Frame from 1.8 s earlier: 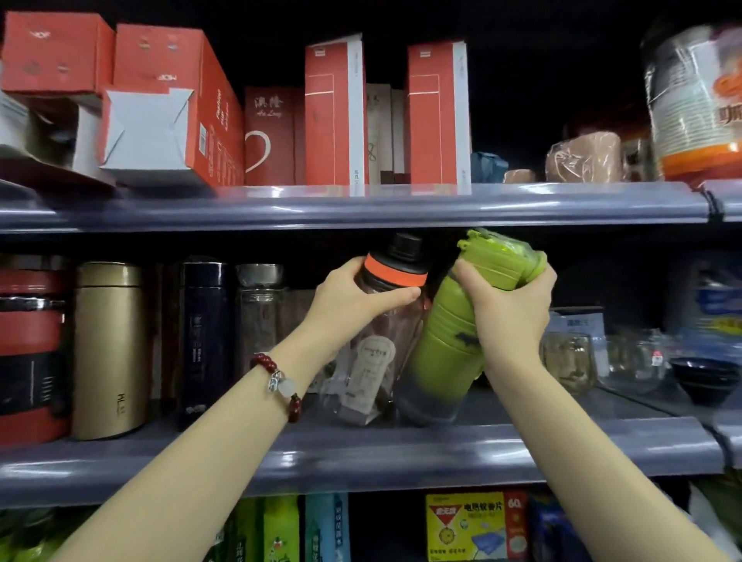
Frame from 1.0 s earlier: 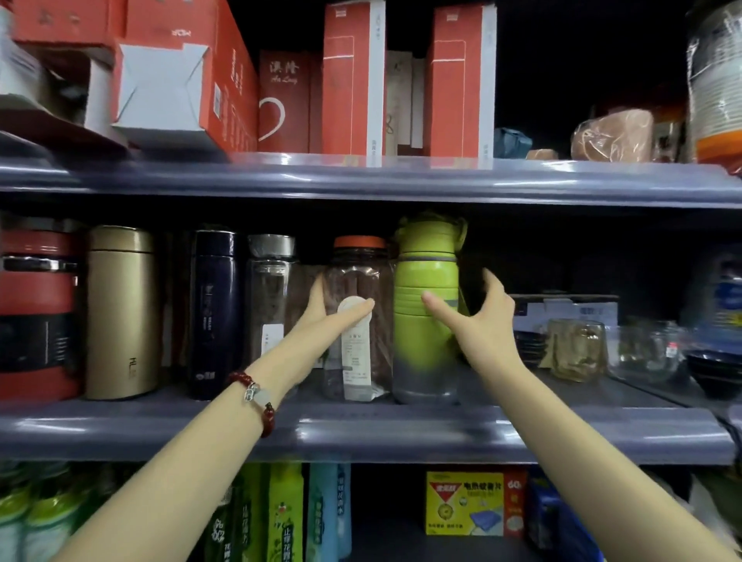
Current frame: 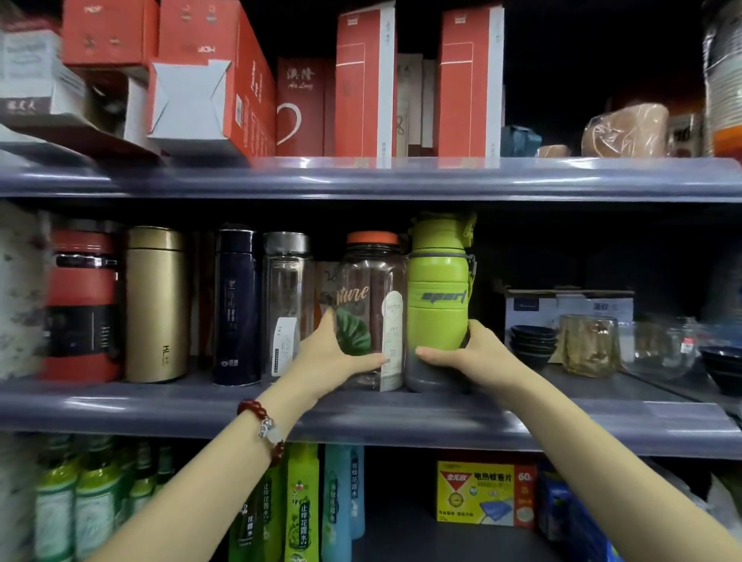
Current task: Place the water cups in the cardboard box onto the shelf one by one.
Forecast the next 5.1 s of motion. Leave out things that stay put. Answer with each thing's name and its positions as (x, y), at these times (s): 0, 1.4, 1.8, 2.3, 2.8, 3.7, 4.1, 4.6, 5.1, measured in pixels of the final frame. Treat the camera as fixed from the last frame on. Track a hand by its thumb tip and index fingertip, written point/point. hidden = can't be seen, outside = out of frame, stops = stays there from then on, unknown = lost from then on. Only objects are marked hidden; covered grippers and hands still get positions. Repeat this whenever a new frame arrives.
left hand: (395, 357)/(346, 309) (382, 364)/(353, 322) (309, 315)/(300, 306) (234, 328)/(209, 290) (241, 357)/(230, 310) (237, 346)/(222, 304) (241, 345)/(222, 302) (239, 352)/(229, 311) (226, 355)/(222, 332)
right hand: (410, 356)/(441, 328) (407, 357)/(442, 318) (431, 336)/(499, 287) (243, 352)/(282, 292) (251, 343)/(316, 311) (257, 355)/(311, 312) (255, 347)/(311, 311) (260, 352)/(320, 307) (263, 354)/(316, 310)

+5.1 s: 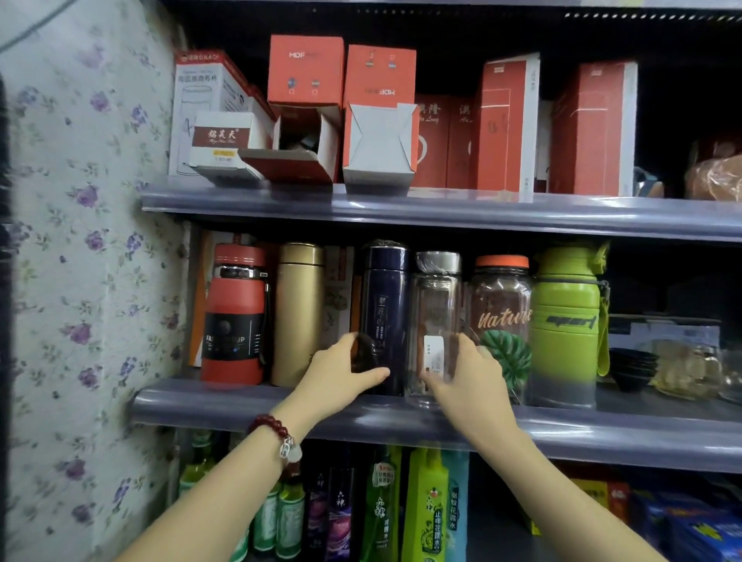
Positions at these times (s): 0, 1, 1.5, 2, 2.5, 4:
red thermos with black band: (235, 314) (240, 315) (245, 315) (248, 316) (251, 315) (265, 315)
gold thermos: (298, 314) (297, 314) (299, 313) (301, 314) (301, 314) (319, 317)
left hand: (389, 366)/(372, 344) (246, 364)/(223, 313) (246, 369)/(232, 321) (247, 367)/(236, 317) (238, 371)/(240, 323) (257, 373)/(261, 338)
right hand: (422, 367)/(461, 327) (269, 364)/(309, 343) (265, 360)/(310, 340) (271, 358)/(310, 340) (269, 360)/(312, 340) (286, 365)/(346, 314)

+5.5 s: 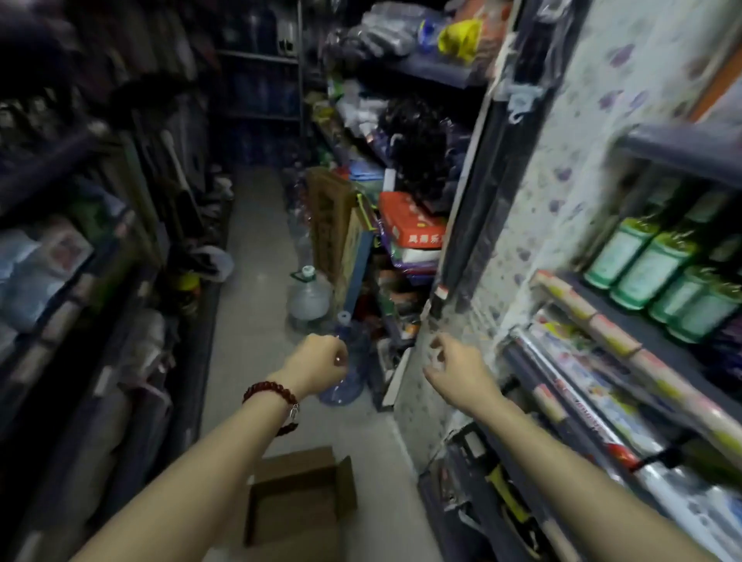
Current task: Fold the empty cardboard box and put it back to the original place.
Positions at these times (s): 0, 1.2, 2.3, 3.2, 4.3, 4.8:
brown cardboard box: (292, 508) (292, 508) (295, 515) (296, 512) (297, 524) (297, 526)
left hand: (343, 367)/(343, 368) (244, 524)/(243, 526) (268, 499)/(267, 488) (269, 504)/(268, 488) (269, 510)/(243, 496) (271, 519)/(267, 500)
right hand: (428, 360)/(435, 349) (327, 500)/(329, 496) (317, 489)/(318, 483) (317, 486)/(333, 446) (322, 496)/(325, 479) (321, 503)/(324, 480)

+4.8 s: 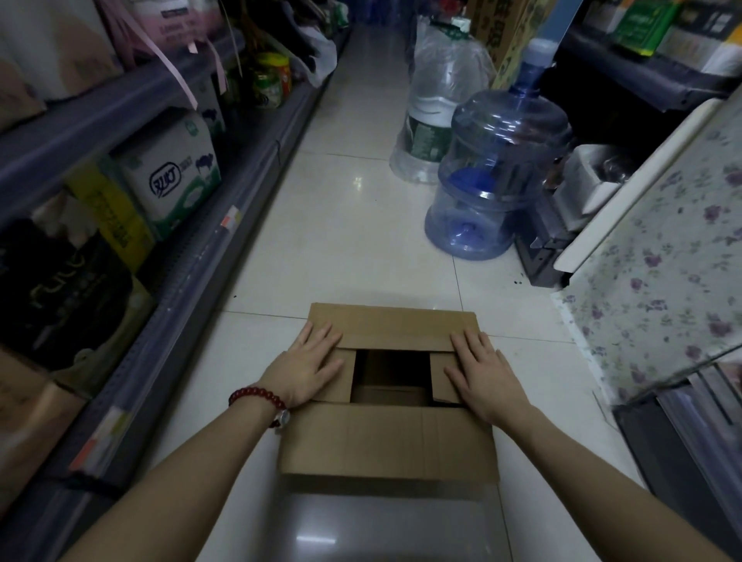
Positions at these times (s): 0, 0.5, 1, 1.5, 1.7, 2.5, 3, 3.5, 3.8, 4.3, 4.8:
brown cardboard box: (391, 388) (389, 404) (394, 416) (391, 400) (393, 392) (396, 385) (468, 178) hidden hidden hidden outside
left hand: (344, 358)/(339, 326) (344, 362)/(339, 336) (344, 375)/(341, 348) (342, 349)/(334, 348) (343, 344)/(339, 357) (337, 384)/(338, 349) (321, 211)/(334, 164) unknown
right hand: (447, 363)/(455, 328) (399, 462)/(408, 379) (405, 509)/(402, 413) (431, 390)/(436, 334) (429, 370)/(440, 321) (439, 376)/(459, 339) (576, 201)/(579, 163) unknown

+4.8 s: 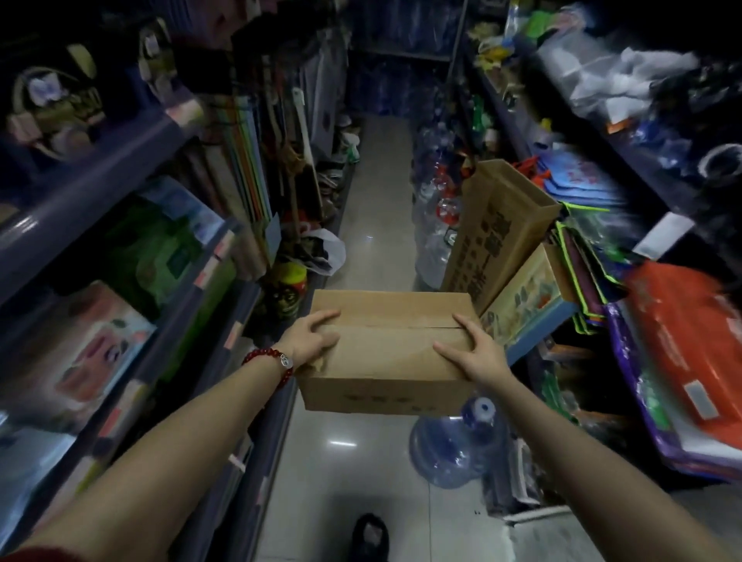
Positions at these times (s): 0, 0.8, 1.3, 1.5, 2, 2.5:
brown cardboard box: (390, 349) (364, 260) (356, 319) (353, 333) (353, 350) (356, 319)
left hand: (339, 331)/(340, 307) (333, 266)/(333, 256) (325, 329)/(329, 317) (332, 343)/(331, 331) (330, 355)/(331, 347) (343, 292)/(342, 291)
right hand: (434, 341)/(454, 314) (392, 273)/(405, 261) (374, 325)/(387, 314) (370, 340)/(381, 330) (369, 361)/(380, 349) (382, 303)/(384, 299)

